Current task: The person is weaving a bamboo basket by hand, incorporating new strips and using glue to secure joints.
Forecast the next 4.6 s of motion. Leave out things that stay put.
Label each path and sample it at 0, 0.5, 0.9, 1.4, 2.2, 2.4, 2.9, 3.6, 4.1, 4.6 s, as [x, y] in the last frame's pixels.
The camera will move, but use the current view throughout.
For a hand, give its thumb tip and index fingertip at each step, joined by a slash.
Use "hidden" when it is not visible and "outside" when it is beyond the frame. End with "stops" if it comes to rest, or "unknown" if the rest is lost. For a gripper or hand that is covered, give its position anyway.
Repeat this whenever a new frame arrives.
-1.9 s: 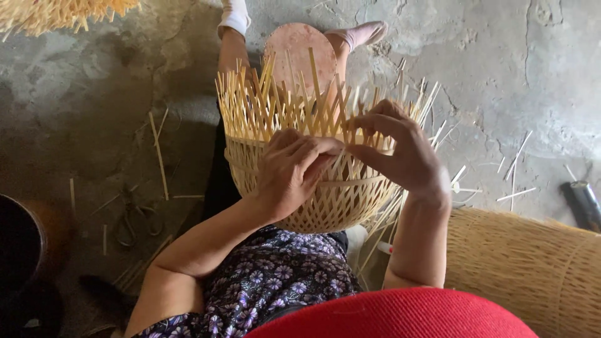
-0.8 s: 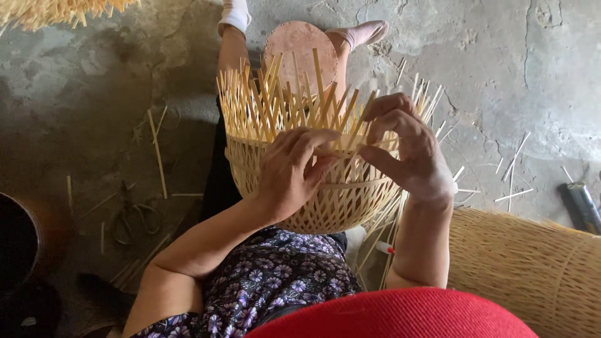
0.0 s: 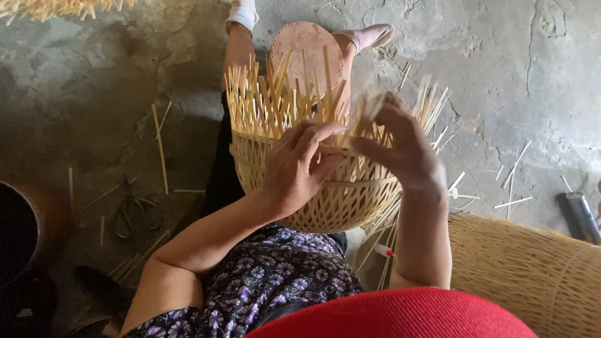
left hand: [341, 159]/[337, 125] [345, 160]/[331, 113] [343, 156]/[333, 115] [218, 128]/[235, 126] [236, 128]/[235, 124] [332, 167]/[338, 152] [338, 168]/[332, 158] stops
right hand: [352, 144]/[360, 138] [330, 144]/[339, 136] [338, 145]/[372, 85] [395, 158]/[379, 148] [487, 173]/[481, 167] [377, 171]/[382, 160] [354, 167]/[366, 148] [357, 150]/[368, 139] [354, 145]/[375, 137] [344, 154]/[361, 143]

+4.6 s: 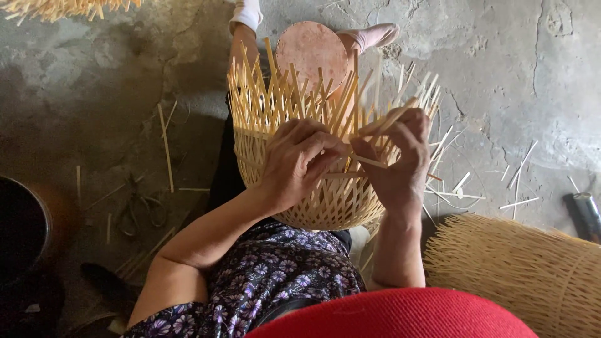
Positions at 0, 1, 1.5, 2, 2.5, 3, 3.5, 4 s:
woven bamboo basket: [327, 156] [327, 151] [330, 154] [327, 151] [324, 150] [319, 124] [326, 98] [311, 96]
left hand: [341, 153]/[337, 146] [337, 151]/[336, 137] [336, 149]/[338, 139] [335, 147]/[335, 138] [332, 145]/[334, 140] [320, 125]/[317, 120] [319, 109]/[308, 106] [293, 107]/[289, 102]
right hand: [346, 142]/[363, 131] [388, 139]/[393, 136] [373, 142]/[382, 123] [392, 149]/[402, 144] [387, 148]/[399, 138] [426, 168]/[428, 166] [380, 174]/[396, 172] [387, 171]/[388, 172]

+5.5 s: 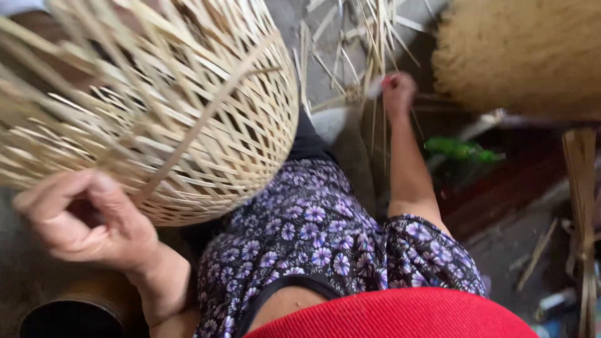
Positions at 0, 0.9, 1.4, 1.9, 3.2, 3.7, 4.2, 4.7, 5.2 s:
woven bamboo basket: [164, 113] [166, 104] [156, 134] [144, 119] [154, 108] [107, 174] [100, 266] [146, 230] [150, 224]
white glue bottle with red nozzle: [379, 86] [408, 90] [421, 116] stops
long thin bamboo strip: hidden hidden hidden hidden [370, 96] [452, 126] [235, 202] [204, 192] [248, 184]
left hand: [89, 175]/[91, 179] [83, 180]/[81, 177] [110, 183]/[94, 185] [97, 176]/[85, 180] [104, 159]/[91, 161] [90, 204]/[79, 203] [114, 267]/[73, 251] [147, 235]/[104, 222] [166, 208]/[99, 194]
right hand: [385, 78]/[386, 78] [413, 83]/[419, 80] [393, 111]/[398, 108] [391, 97]/[398, 98] [367, 99]/[366, 95] [424, 76]/[430, 39] [320, 139]/[315, 131] [224, 168]/[225, 169] [197, 184]/[194, 179]

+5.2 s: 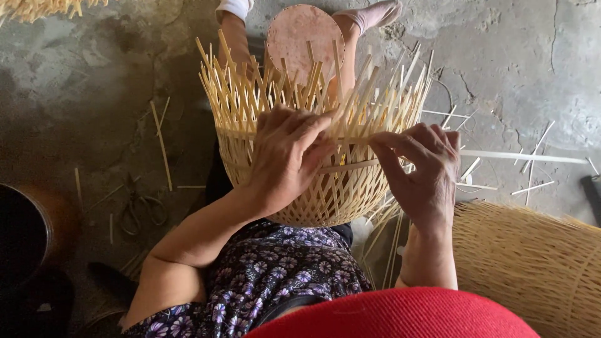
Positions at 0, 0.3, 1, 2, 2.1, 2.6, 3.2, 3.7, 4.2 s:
woven bamboo basket: [314, 150] [316, 151] [315, 147] [342, 121] [339, 114] [339, 118] [319, 150] [311, 147] [313, 148]
white glue bottle with red nozzle: [400, 251] hidden hidden [395, 230] [394, 229] [401, 222] [438, 183] [401, 161] [396, 157]
long thin bamboo strip: [441, 151] [412, 139] [405, 120] [373, 105] [382, 100] [489, 79] [422, 124] [411, 125] [412, 123]
left hand: [333, 147]/[333, 111] [335, 153]/[333, 125] [328, 144]/[328, 125] [313, 128]/[305, 111] [304, 133]/[300, 116] [336, 125]/[338, 117] [335, 151]/[332, 134] stops
right hand: [373, 143]/[377, 139] [363, 144]/[367, 138] [381, 141]/[389, 128] [390, 221]/[404, 227] [389, 224]/[396, 225] [421, 212]/[434, 220] [415, 190]/[448, 164] [390, 176]/[406, 150] [397, 179]/[399, 145]

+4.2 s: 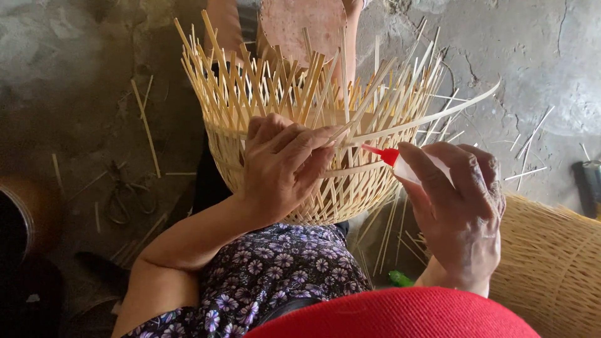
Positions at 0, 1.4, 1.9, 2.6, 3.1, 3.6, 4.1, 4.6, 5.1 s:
woven bamboo basket: [310, 143] [309, 145] [308, 145] [358, 125] [329, 127] [320, 142] [319, 147] [322, 150] [320, 155]
white glue bottle with red nozzle: [413, 168] [402, 170] [497, 174] [391, 200] [385, 237] stops
long thin bamboo strip: [421, 121] [416, 124] [426, 122] [375, 107] [460, 95] [457, 136] [477, 139] [437, 139] [487, 147]
left hand: [334, 149]/[334, 129] [339, 151]/[337, 128] [341, 154]/[342, 139] [325, 136]/[329, 109] [338, 133]/[333, 125] [337, 142]/[341, 122] [344, 140]/[326, 100] [342, 145]/[347, 102] [343, 140]/[347, 97]
right hand: [399, 179]/[406, 145] [386, 178]/[389, 149] [443, 165]/[473, 150] [387, 198]/[398, 196] [466, 157]/[479, 152] [380, 143]/[394, 128] [383, 140]/[394, 130] [367, 123]/[374, 102] [374, 127]/[387, 116]

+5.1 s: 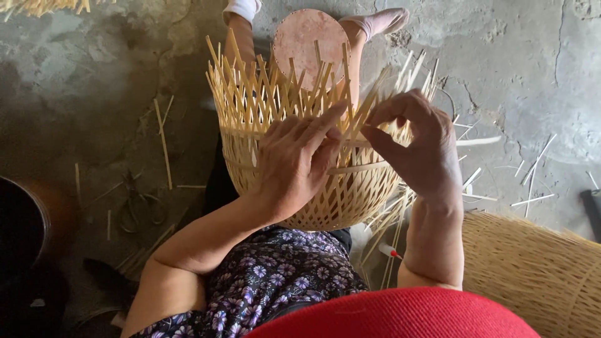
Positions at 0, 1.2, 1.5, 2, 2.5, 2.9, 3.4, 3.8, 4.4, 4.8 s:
woven bamboo basket: [319, 152] [317, 154] [321, 153] [322, 154] [323, 157] [321, 157] [319, 158] [318, 158] [327, 145] [334, 149]
long thin bamboo strip: [458, 143] [450, 143] [454, 146] [452, 146] [448, 149] [454, 147] [446, 142] [431, 139] [417, 135] [466, 138]
left hand: [339, 140]/[341, 103] [345, 151]/[336, 107] [338, 159]/[322, 111] [346, 169]/[322, 122] [344, 160]/[327, 113] [327, 149]/[318, 135] [324, 145]/[309, 102] [296, 139]/[284, 117] [233, 129]/[257, 117] [258, 138]/[259, 128]
right hand: [365, 129]/[376, 119] [341, 139]/[350, 124] [337, 131]/[346, 113] [341, 125]/[350, 118] [329, 138]/[341, 115] [329, 133]/[344, 126] [327, 141]/[330, 127] [386, 122]/[439, 71] [418, 152]/[415, 146] [422, 151]/[415, 141]

